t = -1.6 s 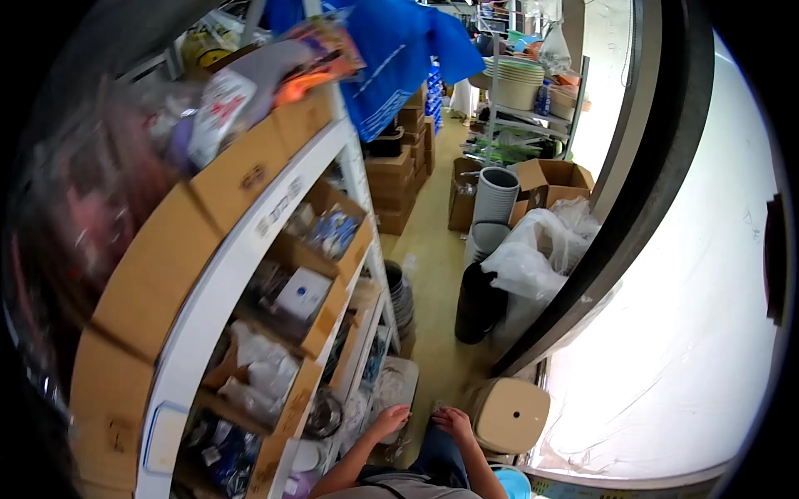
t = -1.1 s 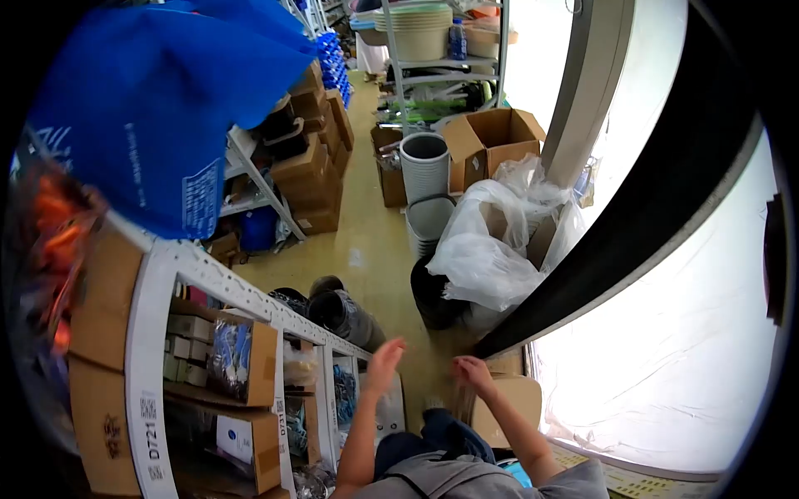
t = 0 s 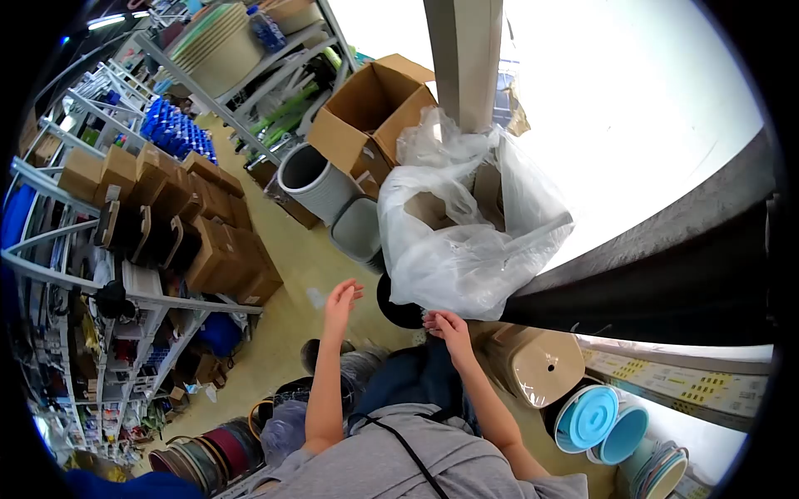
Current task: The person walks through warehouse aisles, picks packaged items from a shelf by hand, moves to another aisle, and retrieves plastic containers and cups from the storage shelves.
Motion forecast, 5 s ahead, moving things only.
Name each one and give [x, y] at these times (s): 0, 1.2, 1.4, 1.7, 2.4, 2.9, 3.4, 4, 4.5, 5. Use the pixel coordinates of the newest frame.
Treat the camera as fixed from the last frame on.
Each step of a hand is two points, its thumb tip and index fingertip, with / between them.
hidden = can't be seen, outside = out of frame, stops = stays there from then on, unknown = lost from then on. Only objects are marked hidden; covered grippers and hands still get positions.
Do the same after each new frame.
left hand: [351, 287]/[356, 279] [290, 232]/[296, 230] [264, 234]/[269, 233] [235, 244]/[239, 243] [217, 238]/[221, 237] unknown
right hand: [439, 316]/[430, 314] [353, 227]/[357, 224] [314, 218]/[318, 215] [278, 229]/[281, 232] [255, 211]/[259, 216] [253, 189]/[255, 194] [205, 222]/[208, 226] [173, 287]/[178, 290] [171, 322]/[177, 325] [158, 348]/[162, 350]

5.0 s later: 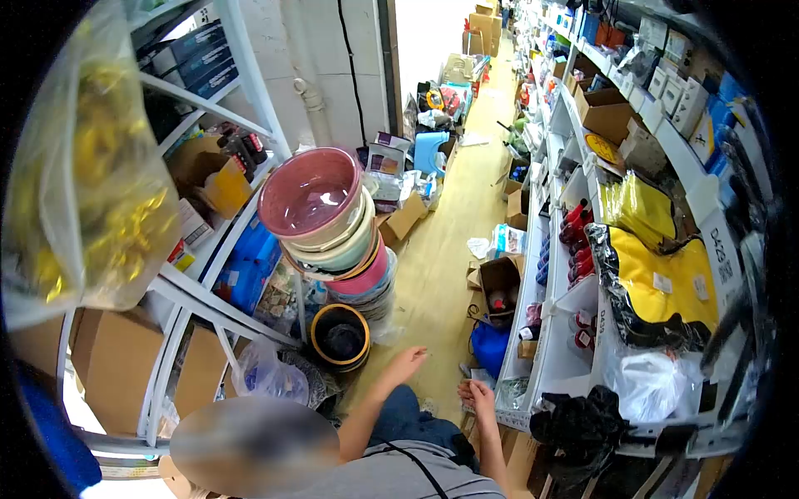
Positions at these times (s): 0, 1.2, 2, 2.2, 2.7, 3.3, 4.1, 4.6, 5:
left hand: [425, 357]/[425, 348] [458, 180]/[460, 181] [482, 130]/[483, 134] [483, 100]/[485, 104] [475, 102]/[477, 104] [493, 76]/[493, 78] [490, 60]/[491, 62] [492, 51]/[492, 53] [498, 54]/[498, 56]
right hand: [471, 384]/[464, 383] [502, 192]/[496, 194] [506, 131]/[501, 134] [500, 107]/[496, 110] [499, 103]/[496, 106] [510, 78]/[507, 80] [505, 64]/[503, 66] [504, 59]/[502, 60] [511, 55]/[509, 57]

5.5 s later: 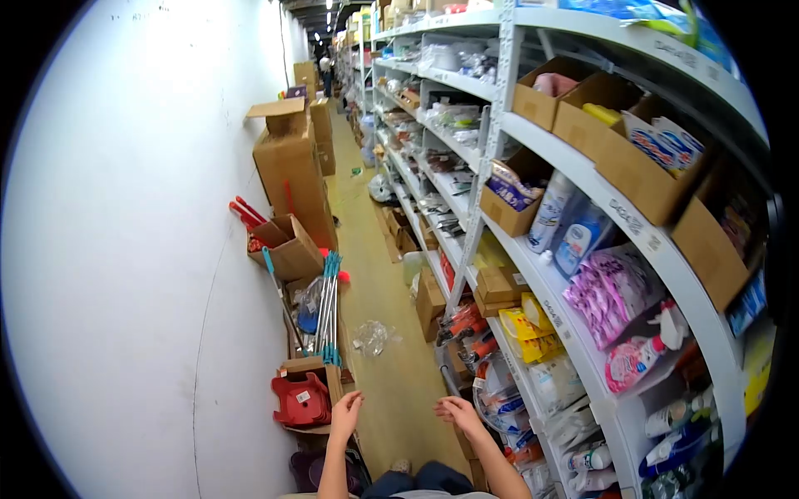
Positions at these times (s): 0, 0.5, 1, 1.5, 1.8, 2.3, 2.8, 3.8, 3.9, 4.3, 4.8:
left hand: [358, 398]/[360, 392] [346, 323]/[347, 321] [370, 268]/[370, 269] [350, 198]/[350, 199] [352, 176]/[353, 177] [357, 142]/[358, 144] [361, 133]/[362, 135] [345, 116]/[346, 117] [348, 113]/[349, 114] [364, 110]/[366, 111] [360, 107]/[362, 109]
right hand: [446, 402]/[440, 402] [431, 330]/[427, 335] [411, 251]/[407, 256] [393, 180]/[391, 183] [374, 170]/[372, 174] [366, 134]/[364, 137] [370, 132]/[368, 134] [355, 114]/[354, 116] [356, 113]/[355, 115] [367, 110]/[366, 112] [362, 112]/[362, 114]

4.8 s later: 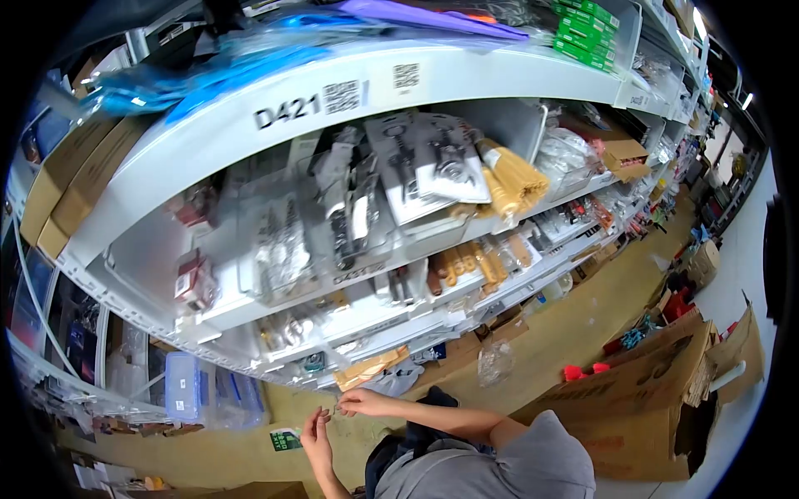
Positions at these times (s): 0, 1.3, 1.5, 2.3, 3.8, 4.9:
carded corkscrew package: [449, 160] [449, 160] [449, 160] [433, 147] [396, 172] [429, 166]
carded corkscrew package: [399, 168] [399, 168] [399, 168] [399, 168] [374, 194] [373, 184]
left hand: [320, 418]/[319, 410] [402, 403]/[404, 391] [403, 401]/[405, 390] [413, 164]/[417, 139] [408, 224]/[370, 177] [447, 214]/[406, 185]
right hand: [340, 406]/[338, 408] outside outside [458, 437]/[450, 426] [451, 177]/[459, 169] [451, 153]/[452, 149]

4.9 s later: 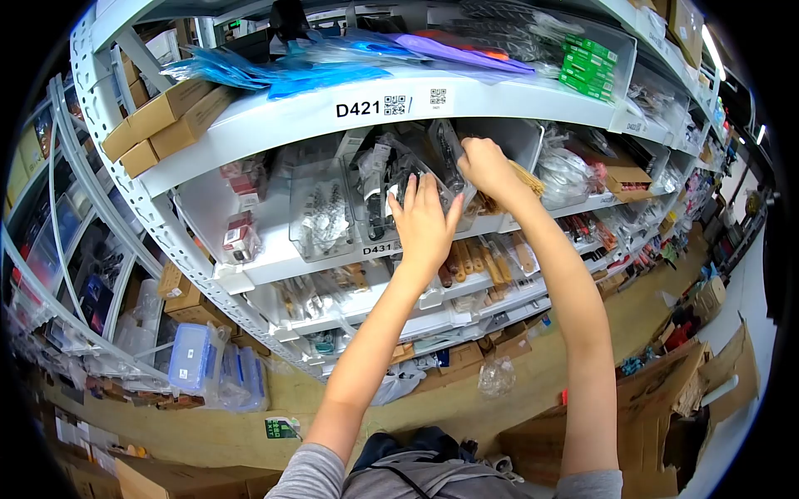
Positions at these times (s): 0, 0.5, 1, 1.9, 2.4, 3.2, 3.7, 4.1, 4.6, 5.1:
carded corkscrew package: [449, 166] [460, 165] [445, 158] [455, 170] [438, 158] [430, 170] stops
carded corkscrew package: [406, 175] [432, 161] [435, 157] [447, 176] [436, 177] [421, 179] stops
slim clear packet with white and blue label: [353, 143] [353, 143] [353, 143] [353, 143] [353, 143] [353, 143] [353, 143] [353, 143] [342, 146] [354, 252]
left hand: [460, 198]/[431, 175] [455, 190]/[449, 162] [437, 184]/[437, 162] [438, 155]/[433, 128] [441, 158]/[428, 139] [389, 246]/[391, 231] [321, 254]/[300, 238] [332, 255]/[302, 235] [312, 272]/[264, 246] [284, 278]/[270, 239]
right hand: [467, 157]/[469, 155] [475, 143]/[475, 140] [456, 165]/[459, 163] [470, 161]/[472, 160] [459, 156]/[456, 156] [483, 226]/[475, 216] [394, 252]/[390, 219] [371, 193]/[366, 166] [362, 135]/[357, 118] [418, 247]/[411, 242]

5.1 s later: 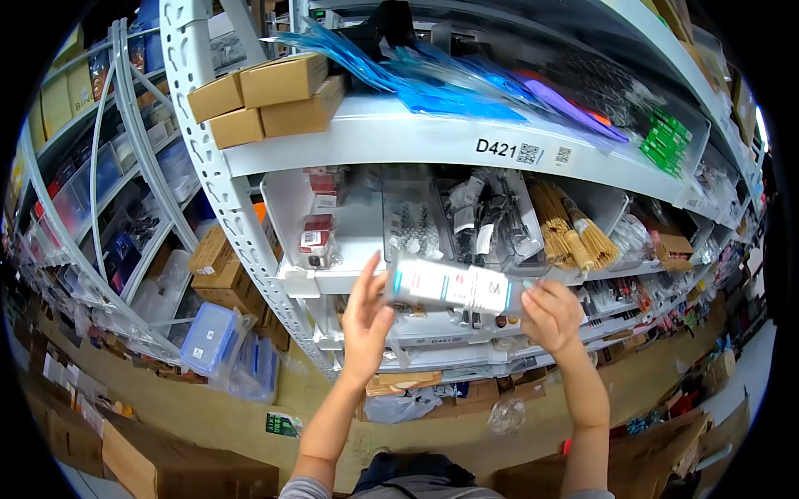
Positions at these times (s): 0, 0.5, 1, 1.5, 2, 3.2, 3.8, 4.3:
slim clear packet with white and blue label: [456, 288] [427, 316] [409, 331] [370, 186] hidden hidden hidden hidden
left hand: [398, 307]/[377, 259] [406, 312]/[399, 284] [394, 305]/[372, 271] [333, 264]/[332, 247] [330, 322]/[333, 301] [387, 367]/[394, 363] [426, 409]/[420, 393] [453, 413]/[461, 403]
right hand: [528, 298]/[526, 294] [488, 359]/[481, 360] [431, 384]/[424, 387] [378, 220]/[375, 207] [371, 148]/[369, 130] [431, 402]/[430, 398] [450, 426]/[455, 413] [508, 415]/[507, 408]

